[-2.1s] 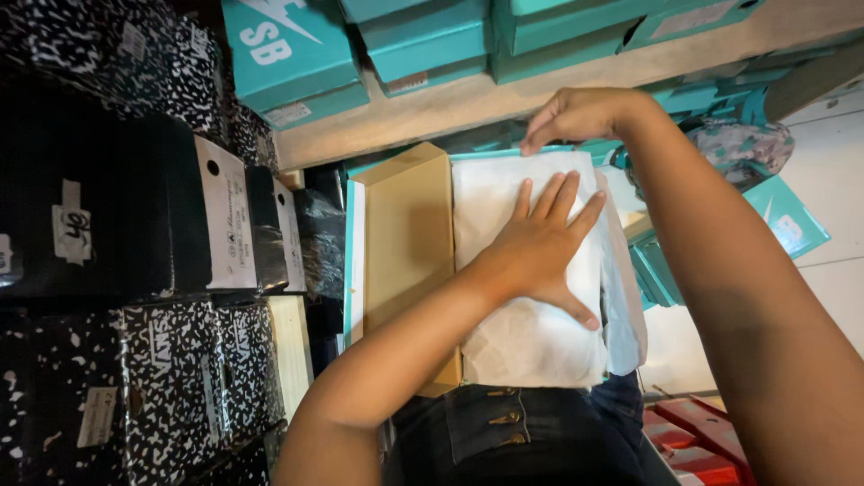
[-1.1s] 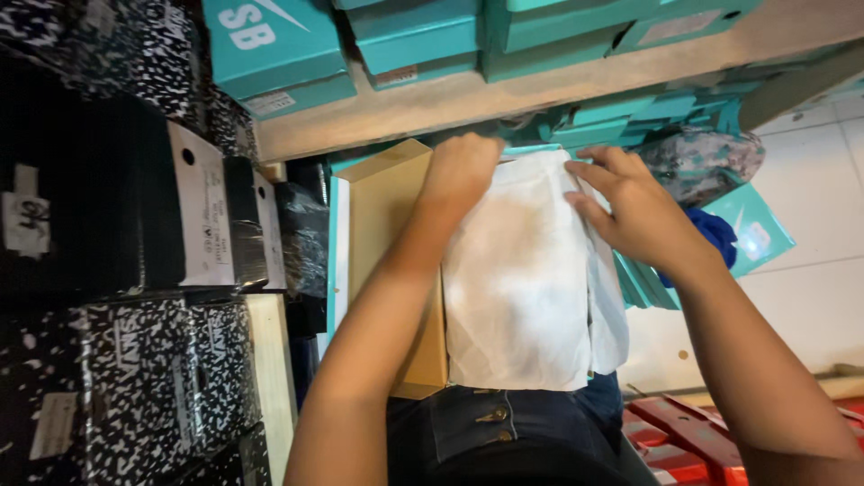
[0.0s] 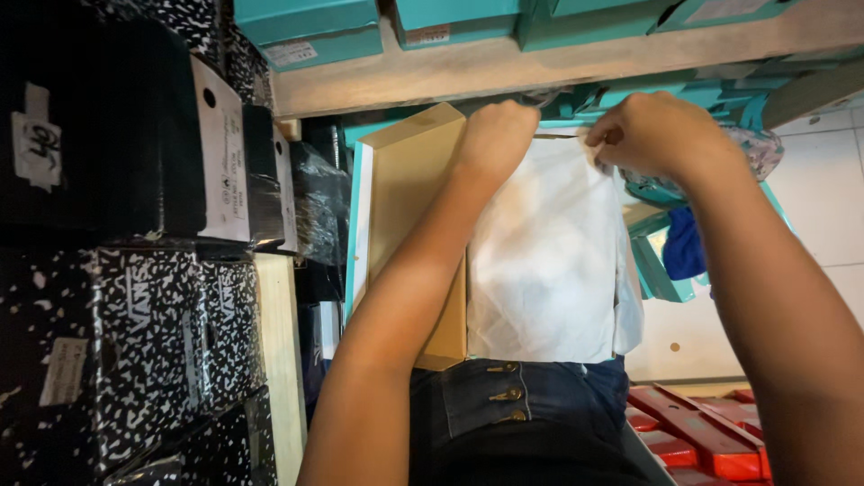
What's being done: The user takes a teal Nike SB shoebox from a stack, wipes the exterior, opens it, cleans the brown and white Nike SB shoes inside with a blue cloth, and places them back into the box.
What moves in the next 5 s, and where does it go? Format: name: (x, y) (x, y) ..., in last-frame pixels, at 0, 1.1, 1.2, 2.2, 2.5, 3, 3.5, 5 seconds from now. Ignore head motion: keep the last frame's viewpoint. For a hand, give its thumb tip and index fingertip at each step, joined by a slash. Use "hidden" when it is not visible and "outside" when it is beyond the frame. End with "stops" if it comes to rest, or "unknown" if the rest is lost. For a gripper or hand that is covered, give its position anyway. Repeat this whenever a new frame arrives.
teal Nike SB shoebox: (513, 243) (502, 243) (500, 244) (507, 244) (505, 244) (509, 240) (496, 241) (506, 247)
white tissue paper: (551, 250) (616, 251) (623, 250) (492, 243) (495, 246) (500, 251) (495, 247) (486, 247)
left hand: (519, 135)/(525, 139) (500, 133)/(512, 141) (499, 134)/(513, 140) (521, 117)/(522, 130) (533, 140)/(522, 147) (521, 145)/(506, 136) (384, 128)/(390, 103) (614, 350)/(604, 385)
right hand: (611, 162)/(594, 162) (704, 225)/(681, 223) (738, 221)/(735, 214) (529, 208)/(529, 157) (466, 288)/(476, 201) (550, 150)/(536, 123) (542, 144)/(549, 129) (494, 160)/(528, 139)

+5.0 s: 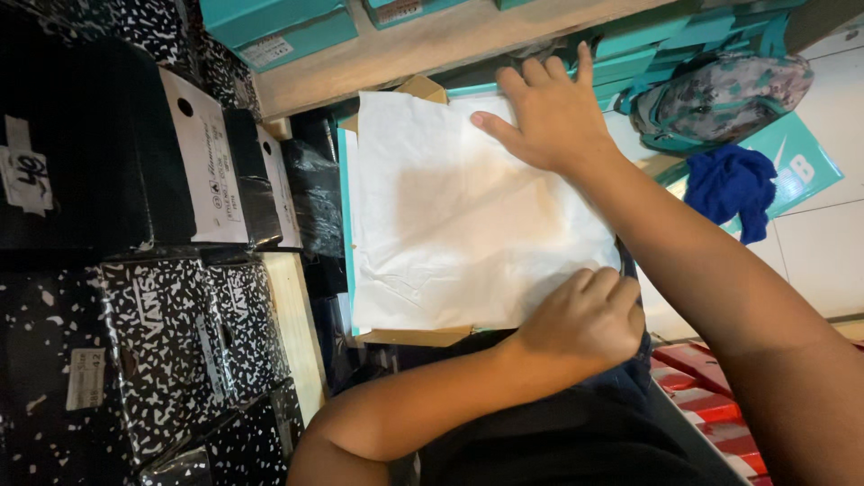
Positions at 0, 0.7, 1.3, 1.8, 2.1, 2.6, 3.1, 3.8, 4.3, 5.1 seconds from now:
teal Nike SB shoebox: (499, 213) (496, 210) (489, 206) (488, 212) (488, 209) (478, 213) (493, 208) stops
white tissue paper: (479, 216) (482, 218) (482, 211) (493, 215) (495, 212) (528, 205) (532, 210) (532, 208) (531, 203) (532, 200)
left hand: (619, 304)/(612, 341) (527, 299)/(507, 276) (382, 236)/(350, 181) (406, 247)/(372, 161) (417, 245)/(384, 162) (577, 295)/(540, 189) (572, 391)/(590, 303) (598, 376)/(600, 324) (622, 361)/(595, 329) (523, 352)/(514, 331)
right hand: (477, 126)/(512, 98) (476, 126)/(506, 93) (474, 284)/(460, 168) (463, 290)/(473, 248) (471, 286)/(461, 256) (619, 193)/(592, 195) (479, 175)/(467, 117) (471, 174)/(462, 115) (469, 177)/(461, 115) (591, 112)/(568, 105)

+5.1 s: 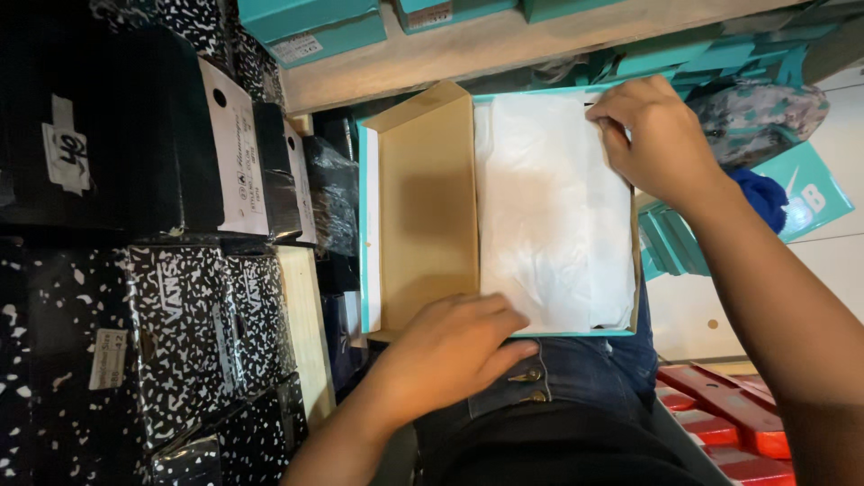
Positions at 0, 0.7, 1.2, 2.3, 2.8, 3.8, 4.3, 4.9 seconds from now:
teal Nike SB shoebox: (513, 216) (513, 218) (592, 215) (572, 213) (566, 228) (344, 64) outside outside
left hand: (538, 363)/(528, 342) (387, 208)/(352, 182) (352, 336)/(351, 195) (614, 330)/(636, 282) (541, 267)/(547, 239) (313, 202)/(300, 151) (259, 183)/(238, 124) (288, 198)/(292, 150)
right hand: (615, 131)/(592, 122) (682, 94)/(681, 76) (839, 98)/(842, 55) (640, 138)/(640, 106) (600, 157)/(610, 119) (459, 117)/(458, 50) outside outside/(382, 11)

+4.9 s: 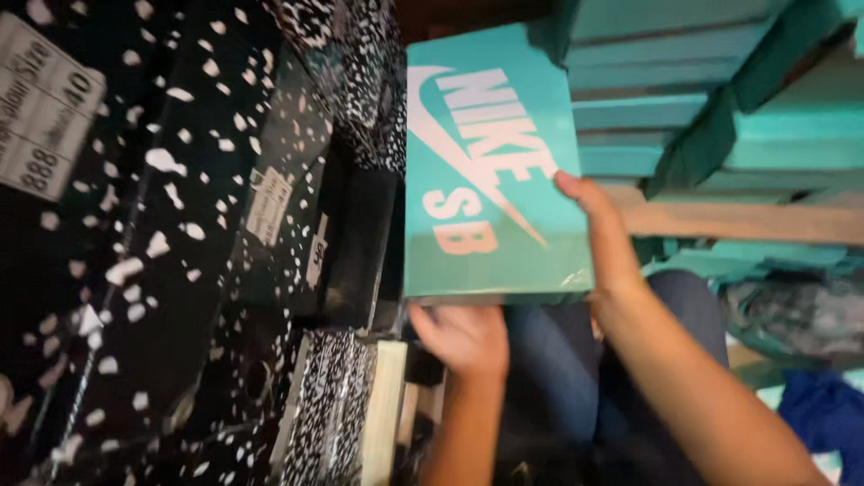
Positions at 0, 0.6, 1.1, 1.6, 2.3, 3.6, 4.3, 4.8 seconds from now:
teal Nike SB shoebox: (497, 169) (486, 98) (474, 78) (483, 85) (486, 100) stops
teal Nike SB shoebox: (810, 439) (810, 439) (810, 439) (810, 439) (810, 439) outside outside (654, 375)
blue cloth: (823, 412) (823, 412) (823, 412) (823, 412) (823, 412) outside outside (785, 393)
left hand: (416, 303)/(427, 260) (498, 169)/(422, 178) (471, 178)/(438, 181) (468, 163)/(461, 181) (582, 185)/(586, 175) (821, 437)/(796, 427) outside (563, 325)/(535, 320)
right hand: (562, 174)/(546, 186) (538, 190)/(540, 175) (527, 163)/(527, 170) (508, 162)/(515, 186) outside outside outside (829, 360)/(827, 400)

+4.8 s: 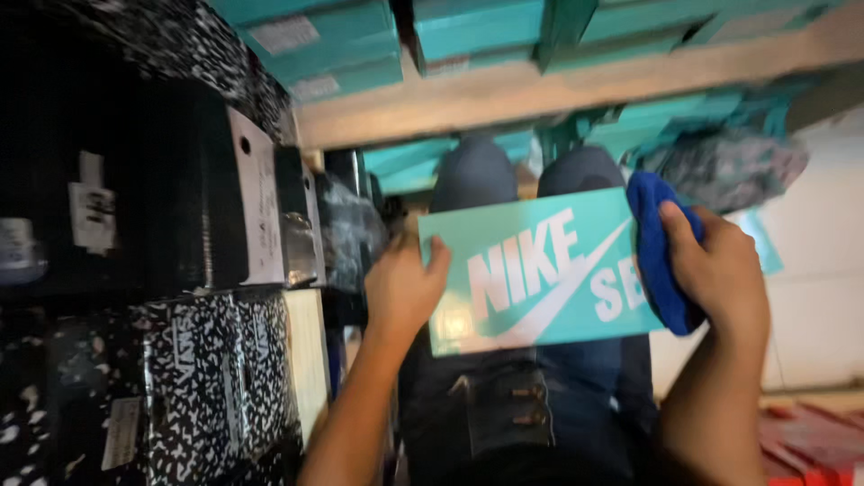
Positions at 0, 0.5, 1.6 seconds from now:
teal Nike SB shoebox: (540, 273) (528, 316) (528, 316)
blue cloth: (661, 252) (632, 213) (524, 215)
left hand: (442, 251)/(420, 253) (646, 233)/(620, 221) (394, 185)/(427, 186)
right hand: (682, 210)/(689, 247) (686, 237)/(653, 225) (684, 179)/(646, 212)

